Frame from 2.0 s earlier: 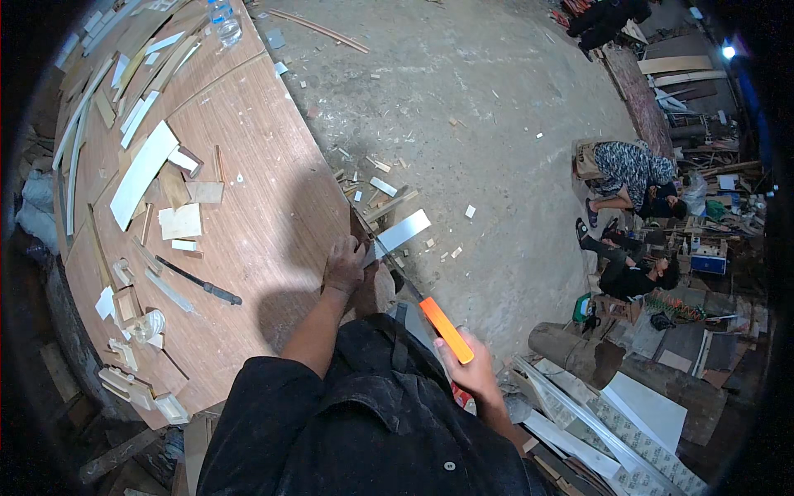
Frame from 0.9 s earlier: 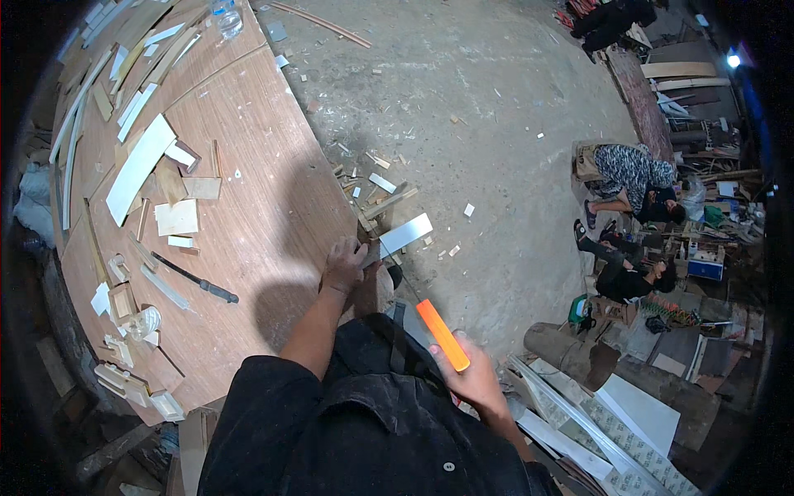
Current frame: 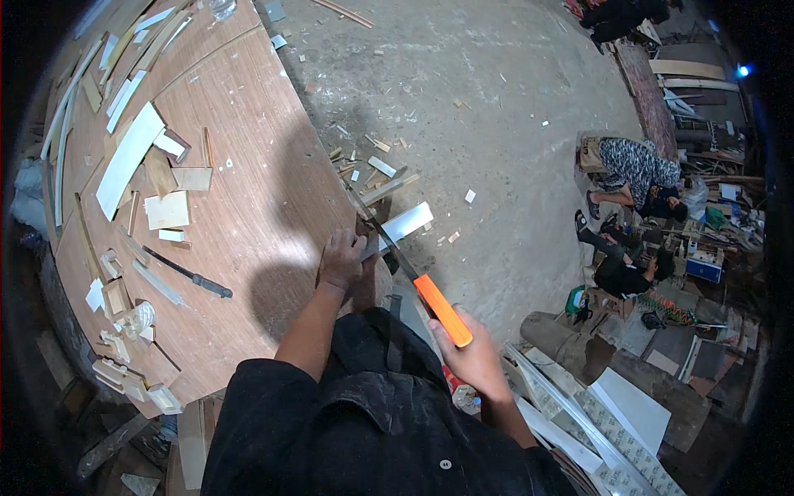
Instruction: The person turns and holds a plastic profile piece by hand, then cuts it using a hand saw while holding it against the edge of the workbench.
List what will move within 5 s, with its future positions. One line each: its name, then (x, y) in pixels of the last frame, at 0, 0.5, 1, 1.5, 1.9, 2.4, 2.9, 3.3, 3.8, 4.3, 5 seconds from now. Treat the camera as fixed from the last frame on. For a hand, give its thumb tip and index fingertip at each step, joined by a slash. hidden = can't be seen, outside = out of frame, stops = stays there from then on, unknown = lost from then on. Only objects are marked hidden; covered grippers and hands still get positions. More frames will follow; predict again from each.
hand saw with orange handle: (417, 279) (421, 288) (419, 292) (412, 278) (417, 288) (421, 284) (425, 287) (421, 283) (420, 285) (434, 301) (424, 285)
right hand: (436, 324)/(446, 322) (435, 341)/(447, 334) (433, 345)/(444, 333) (422, 327)/(430, 318) (432, 341)/(441, 333) (435, 336)/(441, 323) (440, 336)/(444, 326) (434, 331)/(440, 322) (432, 336)/(437, 322) (447, 349)/(452, 333) (433, 334)/(440, 322)

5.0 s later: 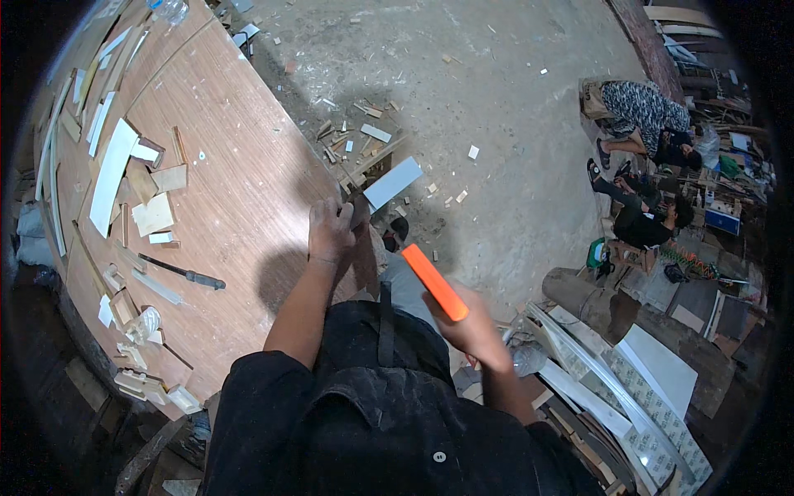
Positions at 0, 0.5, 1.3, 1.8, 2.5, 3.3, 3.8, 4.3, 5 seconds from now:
hand saw with orange handle: (408, 249) (424, 266) (400, 250) (406, 243) (396, 240) (414, 243) (406, 261) (409, 254) (413, 247)
left hand: (350, 221)/(347, 212) (345, 224)/(345, 208) (338, 200)/(332, 196) (329, 182)/(321, 178) (327, 185)/(319, 179) (327, 183)/(321, 181) (316, 187)/(312, 187) (317, 184)/(316, 182) (325, 185)/(319, 180)
right hand: (424, 304)/(431, 290) (436, 315)/(442, 297) (416, 296)/(424, 287) (423, 289)/(431, 280) (415, 291)/(422, 275) (435, 299)/(442, 286) (433, 320)/(437, 302) (430, 316)/(434, 297) (435, 302)/(450, 294)

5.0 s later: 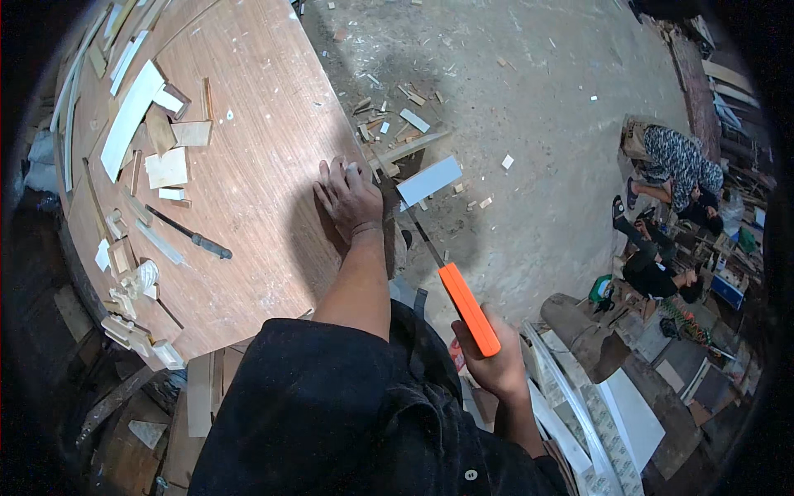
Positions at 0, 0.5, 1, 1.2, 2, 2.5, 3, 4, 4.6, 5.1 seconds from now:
hand saw with orange handle: (444, 267) (461, 288) (436, 271) (447, 278) (439, 255) (447, 288) (441, 256) (438, 257) (426, 241) (445, 293)
left hand: (360, 171)/(355, 164) (366, 174)/(360, 168) (358, 171)/(356, 172) (358, 169)/(357, 172) (354, 172)/(358, 173) (346, 174)/(351, 178) (354, 173)/(360, 177) (353, 170)/(359, 178) (360, 166)/(364, 172) (353, 175)/(358, 182)
right hand: (454, 330)/(470, 324) (474, 354)/(480, 339) (448, 346)/(455, 325) (461, 346)/(466, 337) (450, 316)/(459, 309) (454, 336)/(464, 322) (448, 318)/(457, 306) (458, 342)/(463, 319) (444, 302)/(451, 288) (460, 346)/(467, 330)

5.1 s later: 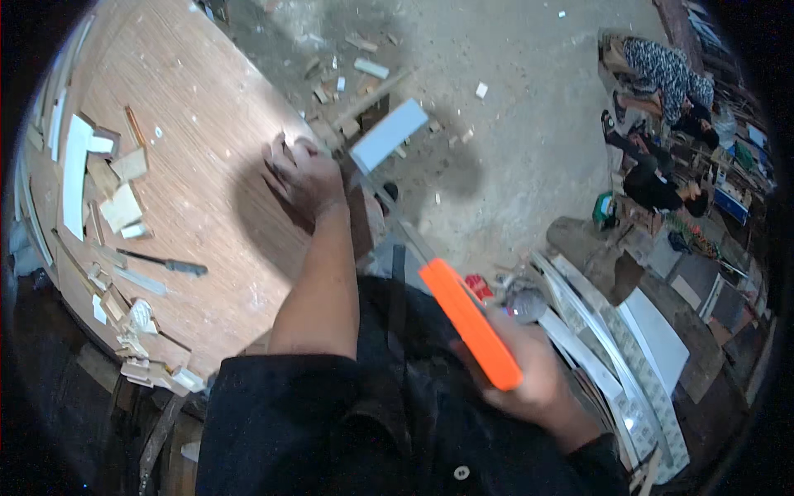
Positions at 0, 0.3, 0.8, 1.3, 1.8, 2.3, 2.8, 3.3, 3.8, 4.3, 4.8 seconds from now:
hand saw with orange handle: (432, 265) (395, 205) (406, 208) (446, 212) (504, 265) (500, 291) (496, 306) (498, 331) (506, 329) (524, 303) (502, 326)
left hand: (303, 143)/(311, 149) (302, 147)/(309, 153) (307, 138)/(306, 138) (308, 140)/(312, 139) (318, 140)/(309, 130) (321, 144)/(316, 134) (325, 139)/(318, 131) (323, 136)/(317, 131) (336, 145)/(339, 134) (341, 153)/(348, 144) (335, 139)/(331, 134)
right hand: (461, 327)/(465, 307) (426, 301)/(432, 282) (431, 282)/(447, 272) (470, 289)/(482, 273) (533, 341)/(541, 334) (526, 362)/(531, 347) (521, 375)/(529, 360) (501, 408)/(523, 396) (519, 408)/(537, 396) (538, 395)/(551, 382) (520, 404)/(538, 395)

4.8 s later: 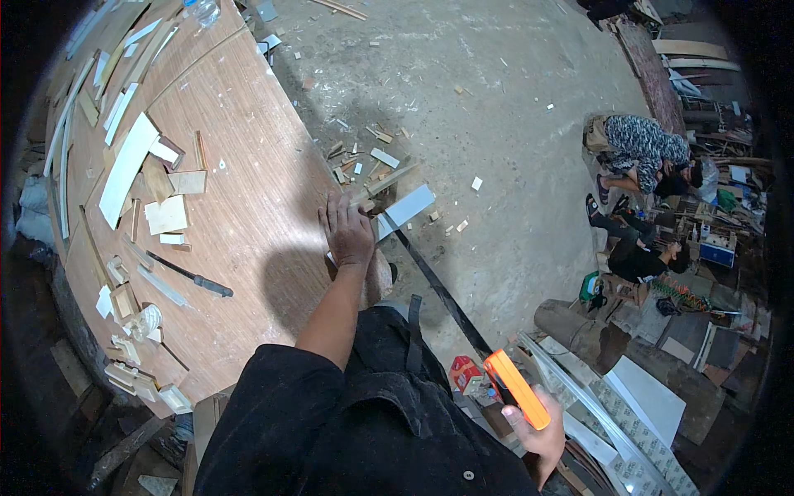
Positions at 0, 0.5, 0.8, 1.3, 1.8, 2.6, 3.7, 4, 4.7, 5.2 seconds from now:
hand saw with orange handle: (481, 347) (487, 355) (495, 350) (510, 328) (521, 311) (526, 309) (492, 358) (498, 363) (501, 367) (508, 355)
right hand: (501, 410)/(517, 406) (506, 422)/(517, 407) (517, 419)/(533, 412) (526, 395)/(537, 392) (539, 388)/(546, 372) (544, 383)/(552, 364) (512, 415)/(522, 405) (518, 419)/(533, 418) (522, 424)/(542, 423) (537, 421)/(547, 404)

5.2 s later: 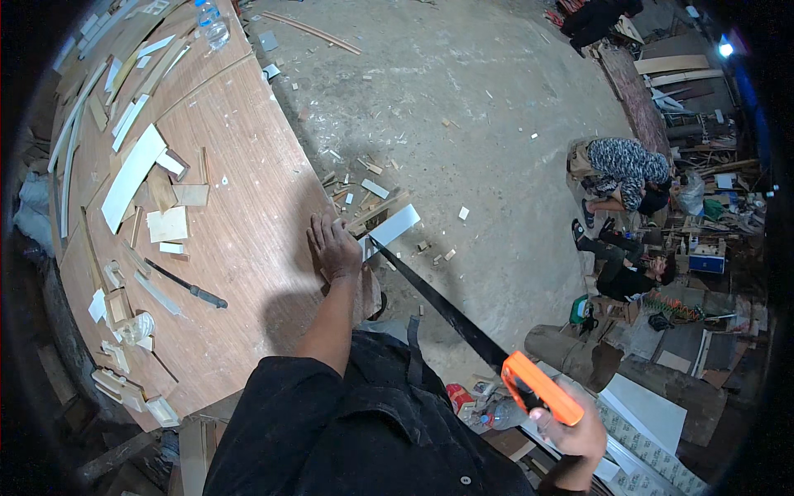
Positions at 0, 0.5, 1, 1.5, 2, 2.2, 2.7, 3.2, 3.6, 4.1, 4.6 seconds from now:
hand saw with orange handle: (494, 355) (493, 313) (509, 323) (485, 375) (494, 378) (526, 360) (424, 312) (425, 310) (423, 311) (428, 301) (407, 277)
white plastic profile piece: (387, 232) (383, 222) (385, 224) (385, 224) (390, 231) (384, 232) (391, 240) stops
left hand: (345, 231)/(339, 220) (347, 227)/(342, 222) (348, 230)/(342, 224) (349, 230)/(349, 230) stops
right hand: (528, 416)/(537, 401) (539, 393)/(562, 368) (549, 387)/(565, 381) (503, 419)/(511, 420) (523, 424)/(531, 425) (564, 424)/(570, 413) (448, 364)/(451, 355) (446, 357)/(450, 354) (435, 366)/(443, 361) (447, 351)/(455, 346) (424, 326)/(434, 319)

